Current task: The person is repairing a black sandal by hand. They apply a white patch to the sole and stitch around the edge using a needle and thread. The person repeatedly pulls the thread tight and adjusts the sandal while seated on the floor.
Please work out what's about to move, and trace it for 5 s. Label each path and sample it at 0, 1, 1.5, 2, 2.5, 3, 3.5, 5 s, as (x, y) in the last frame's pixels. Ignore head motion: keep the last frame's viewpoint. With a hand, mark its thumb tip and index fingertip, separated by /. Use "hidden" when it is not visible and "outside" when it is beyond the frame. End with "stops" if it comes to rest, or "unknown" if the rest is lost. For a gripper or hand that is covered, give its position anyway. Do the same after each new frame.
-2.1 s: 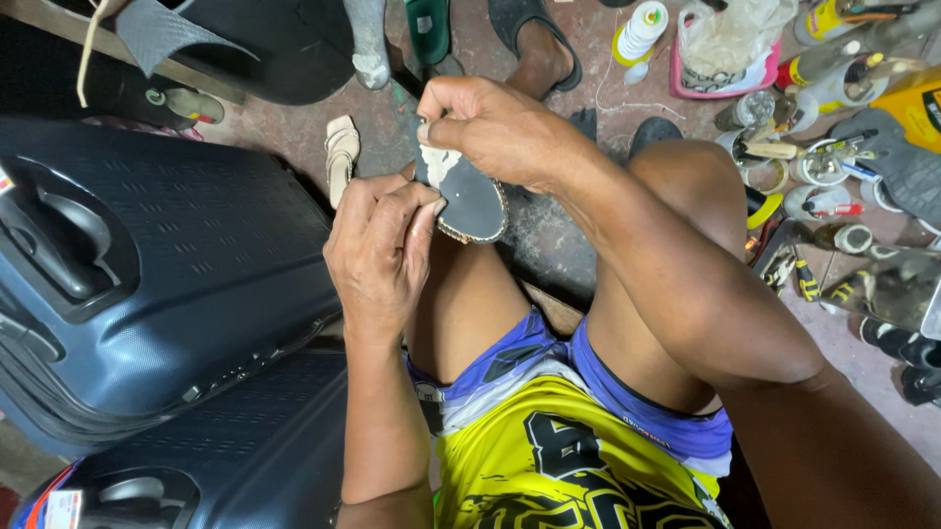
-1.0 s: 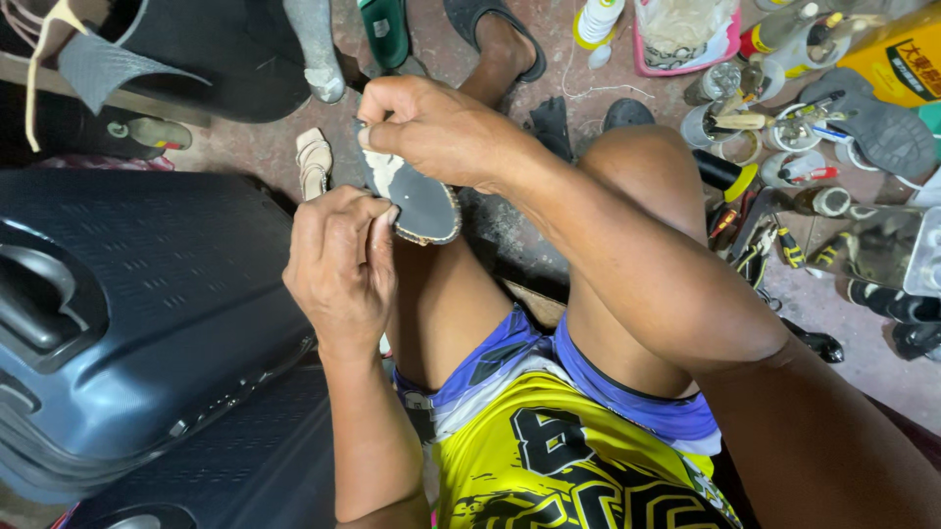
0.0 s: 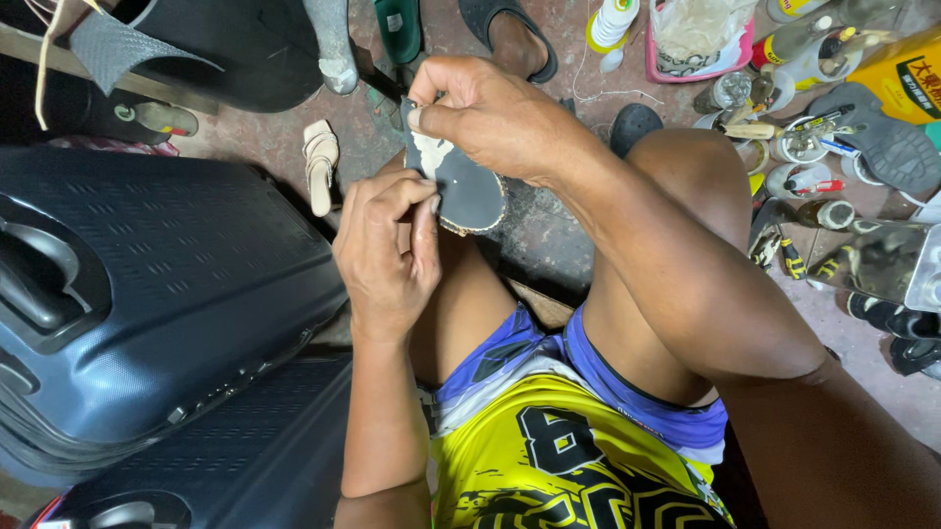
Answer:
black sandal with white-patched sole: (454, 170) (694, 74) (692, 49) (583, 68) (521, 55) (533, 80) (544, 90) (537, 104)
left hand: (432, 192)/(420, 185) (562, 129)/(567, 124) (522, 46)/(536, 73) (565, 131)/(500, 92) (498, 107)/(445, 56) (536, 127)/(513, 92) (501, 130)/(473, 99) (521, 144)/(510, 124)
right hand: (413, 120)/(419, 128) (718, 48)/(711, 53) (720, 16)/(701, 30) (585, 40)/(579, 27) (546, 78)/(554, 38) (549, 67)/(559, 52) (543, 72)/(556, 56) (540, 135)/(527, 84)

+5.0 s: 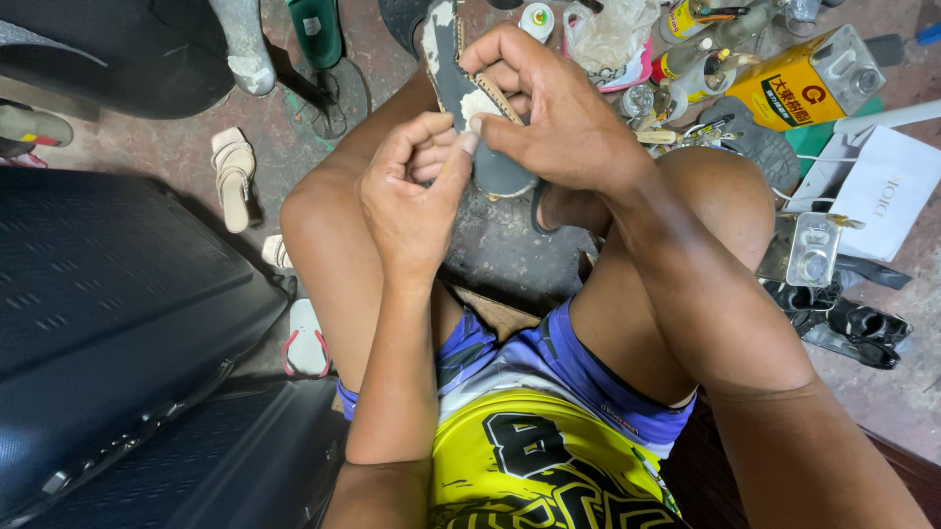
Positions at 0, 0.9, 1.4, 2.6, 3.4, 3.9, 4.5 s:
black sandal with white-patched sole: (473, 97) (473, 117) (473, 108) (446, 87) (440, 89) (435, 102) (436, 99)
left hand: (459, 139)/(446, 119) (458, 142)/(452, 140) (455, 139)/(442, 122) (433, 127)/(419, 114) (413, 132)/(406, 114) (428, 137)/(404, 109) (402, 123)/(401, 107)
right hand: (478, 129)/(463, 76) (475, 134)/(461, 82) (482, 115)/(473, 64) (452, 117)/(455, 91) (438, 110)/(435, 90) (437, 111)/(437, 103) (435, 115)/(433, 103)

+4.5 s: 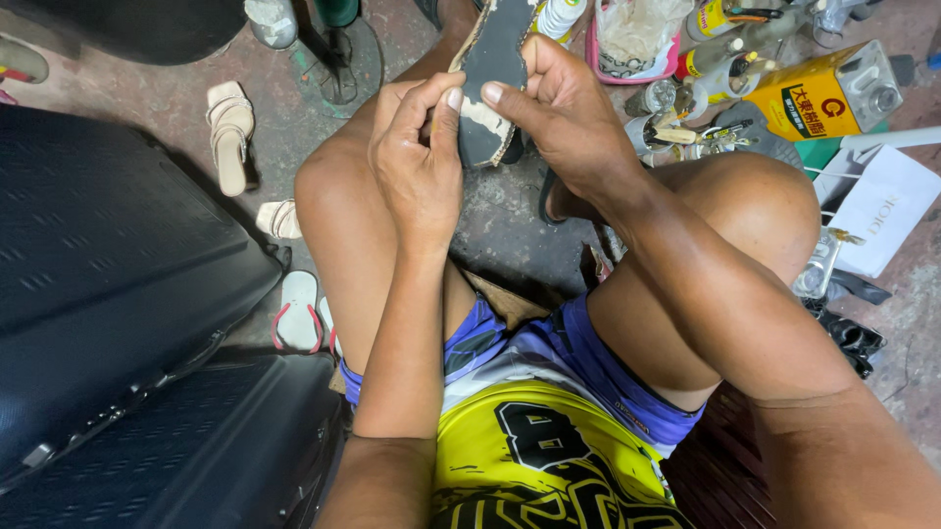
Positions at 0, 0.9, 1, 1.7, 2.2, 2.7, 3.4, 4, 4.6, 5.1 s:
black sandal with white-patched sole: (493, 71) (494, 74) (496, 73) (483, 71) (487, 72) (620, 34) (688, 13) (547, 11) outside (496, 107)
left hand: (453, 93)/(453, 75) (465, 103)/(451, 66) (462, 105)/(449, 75) (433, 92)/(433, 86) (423, 92)/(422, 89) (521, 106)/(514, 111) (494, 26)/(500, 23) (551, 101)/(534, 37) (528, 96)/(534, 60) (474, 105)/(499, 82)
right hand: (489, 88)/(487, 74) (483, 92)/(486, 65) (485, 95)/(489, 71) (469, 108)/(474, 81) (481, 92)/(489, 74) (683, 7)/outside outside (562, 6)/(577, 14) (588, 14)/outside (598, 70)/outside

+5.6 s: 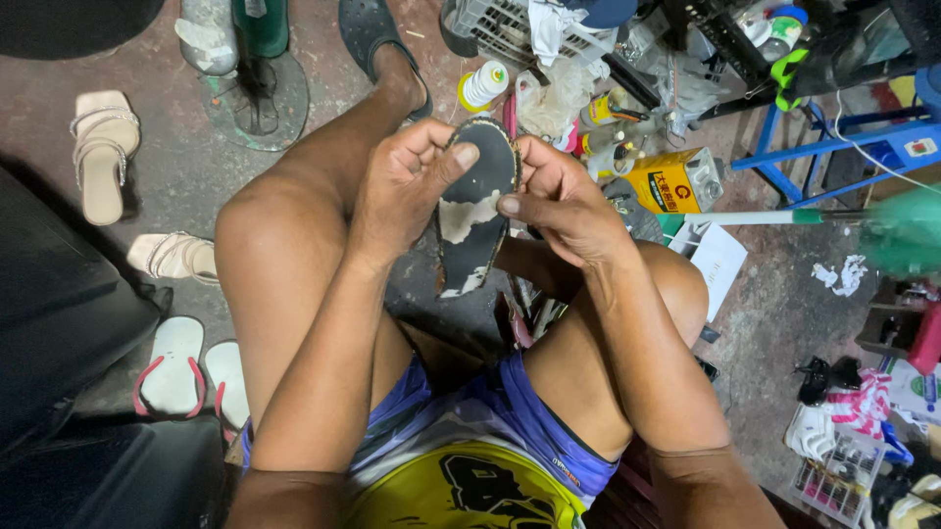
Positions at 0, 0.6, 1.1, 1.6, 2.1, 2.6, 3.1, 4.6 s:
black sandal with white-patched sole: (473, 206) (481, 198) (499, 179) (501, 204) (494, 214) (497, 212) (499, 191) (412, 244)
left hand: (466, 152)/(469, 161) (477, 150)/(461, 130) (496, 172)/(483, 159) (485, 164)/(471, 162) (472, 166)/(472, 166) (470, 153)/(468, 158) (492, 167)/(474, 149) (428, 173)/(429, 169)
right hand: (503, 206)/(491, 161) (503, 191)/(500, 124) (505, 190)/(514, 119) (504, 194)/(510, 119) (505, 196)/(509, 124) (508, 191)/(510, 127) (513, 185)/(516, 127) (565, 144)/(561, 128)

